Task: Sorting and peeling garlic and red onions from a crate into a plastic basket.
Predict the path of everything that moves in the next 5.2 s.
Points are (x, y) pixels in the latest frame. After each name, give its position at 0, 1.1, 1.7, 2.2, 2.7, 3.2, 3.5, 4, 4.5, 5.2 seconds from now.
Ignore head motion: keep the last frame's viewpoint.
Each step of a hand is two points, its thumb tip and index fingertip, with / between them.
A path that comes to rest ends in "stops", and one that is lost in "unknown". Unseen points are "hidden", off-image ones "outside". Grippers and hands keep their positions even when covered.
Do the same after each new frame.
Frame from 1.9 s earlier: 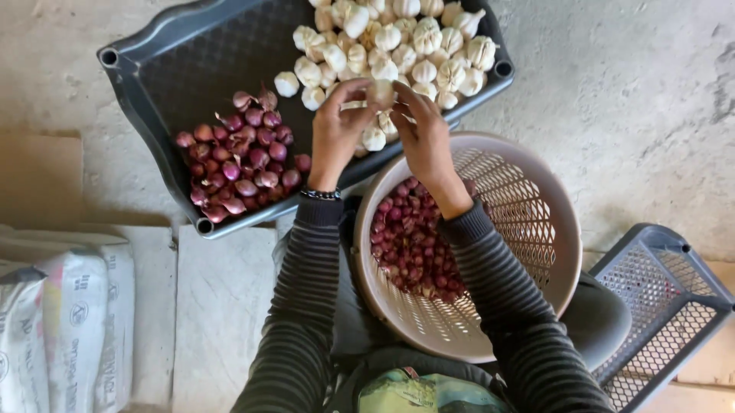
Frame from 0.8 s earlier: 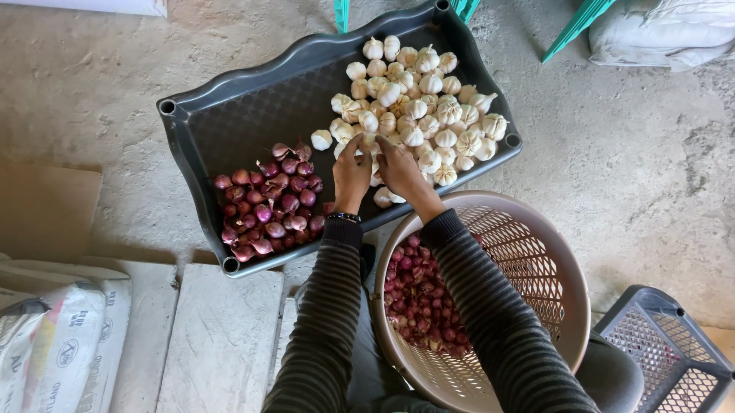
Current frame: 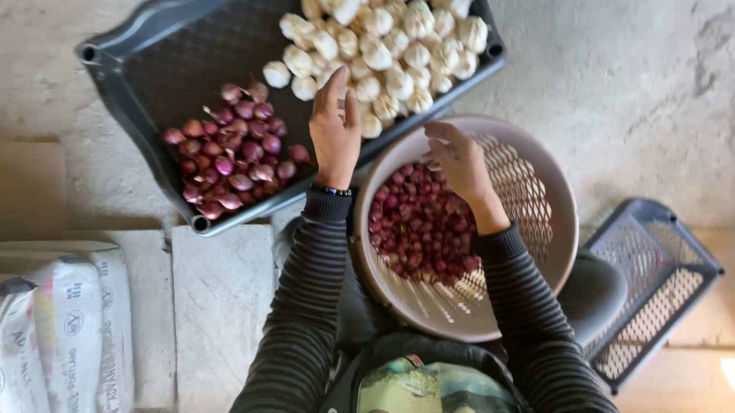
white garlic bulb: hidden hidden hidden (438, 207) (434, 201) (431, 182) (425, 167) (415, 42) outside outside
left hand: (352, 94)/(341, 68) (422, 255)/(419, 256) (403, 276)/(400, 276) (435, 207)/(436, 199) (440, 204)/(436, 189) (435, 185)/(429, 169) (426, 170)/(418, 154) (410, 50)/(405, 30) outside outside
right hand: (434, 142)/(426, 123) (419, 273)/(424, 274) (414, 285)/(419, 286) (442, 216)/(434, 202) (450, 205)/(443, 194) (458, 197)/(464, 178) (427, 180)/(435, 156) (431, 62)/(436, 32) outside (449, 9)/outside

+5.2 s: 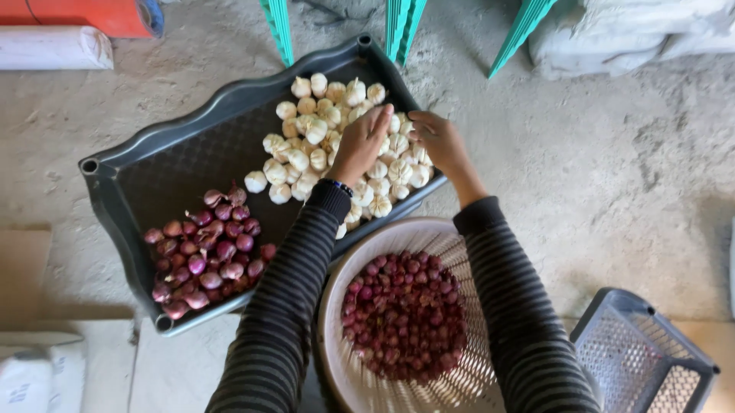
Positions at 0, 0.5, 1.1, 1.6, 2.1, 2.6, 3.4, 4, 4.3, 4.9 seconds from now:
left hand: (390, 110)/(390, 122) (413, 307)/(405, 303) (378, 325)/(378, 321) (380, 327)/(379, 318) (381, 336)/(380, 336) (391, 326)/(386, 324) (386, 309)/(379, 300) (385, 370)/(378, 356) (383, 365)/(376, 362) (390, 347)/(394, 348)
right hand: (415, 133)/(410, 118) (430, 299)/(425, 292) (399, 338)/(388, 320) (394, 339)/(391, 331) (398, 356)/(397, 338) (378, 370)/(377, 353) (404, 307)/(406, 303) (392, 361)/(390, 339) (393, 361)/(396, 357) (393, 370)/(395, 349)

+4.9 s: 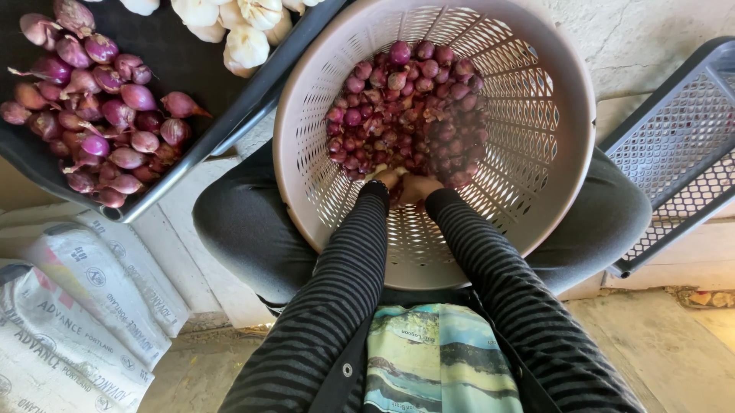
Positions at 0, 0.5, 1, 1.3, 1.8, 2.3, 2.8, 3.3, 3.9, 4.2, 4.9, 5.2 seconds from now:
small white garlic bulb: hidden hidden hidden hidden hidden hidden hidden (390, 167) (399, 201) (392, 210) (386, 212) (383, 210)
left hand: (399, 175)/(404, 174) (412, 169)/(416, 174) (454, 144)/(471, 151) (405, 120)/(412, 134) (384, 155)/(377, 165) (379, 169)/(372, 173) (381, 181)/(377, 176) (388, 164)/(378, 155) (391, 206)/(397, 177) (389, 198)/(389, 184) (397, 218)/(398, 183) (396, 216)/(394, 185)
right hand: (399, 207)/(403, 182) (407, 196)/(413, 196) (455, 184)/(455, 165) (440, 149)/(443, 138) (377, 197)/(379, 196) (379, 194)/(384, 188) (377, 206)/(379, 201) (388, 196)/(387, 177) (411, 217)/(415, 189) (409, 227)/(409, 214) stops

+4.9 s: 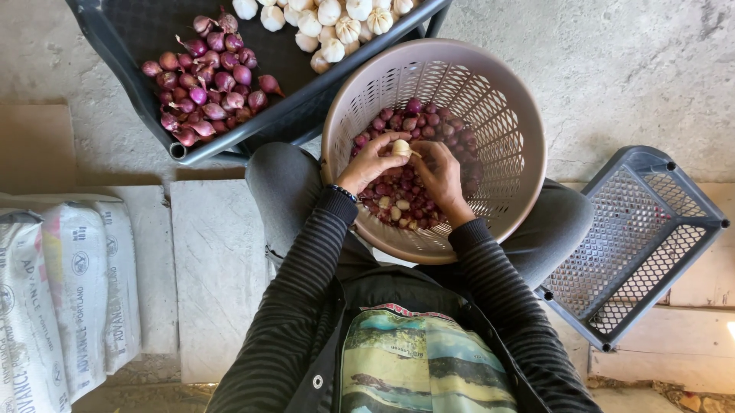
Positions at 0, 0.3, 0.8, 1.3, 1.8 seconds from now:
left hand: (407, 159)/(410, 137) (406, 160)/(407, 139) (408, 162)/(410, 145) (397, 139)/(403, 144) (395, 141)/(404, 150)
right hand: (414, 156)/(416, 144) (414, 154)/(418, 148) (433, 141)/(432, 140) (413, 154)/(414, 143) (423, 141)/(419, 146)

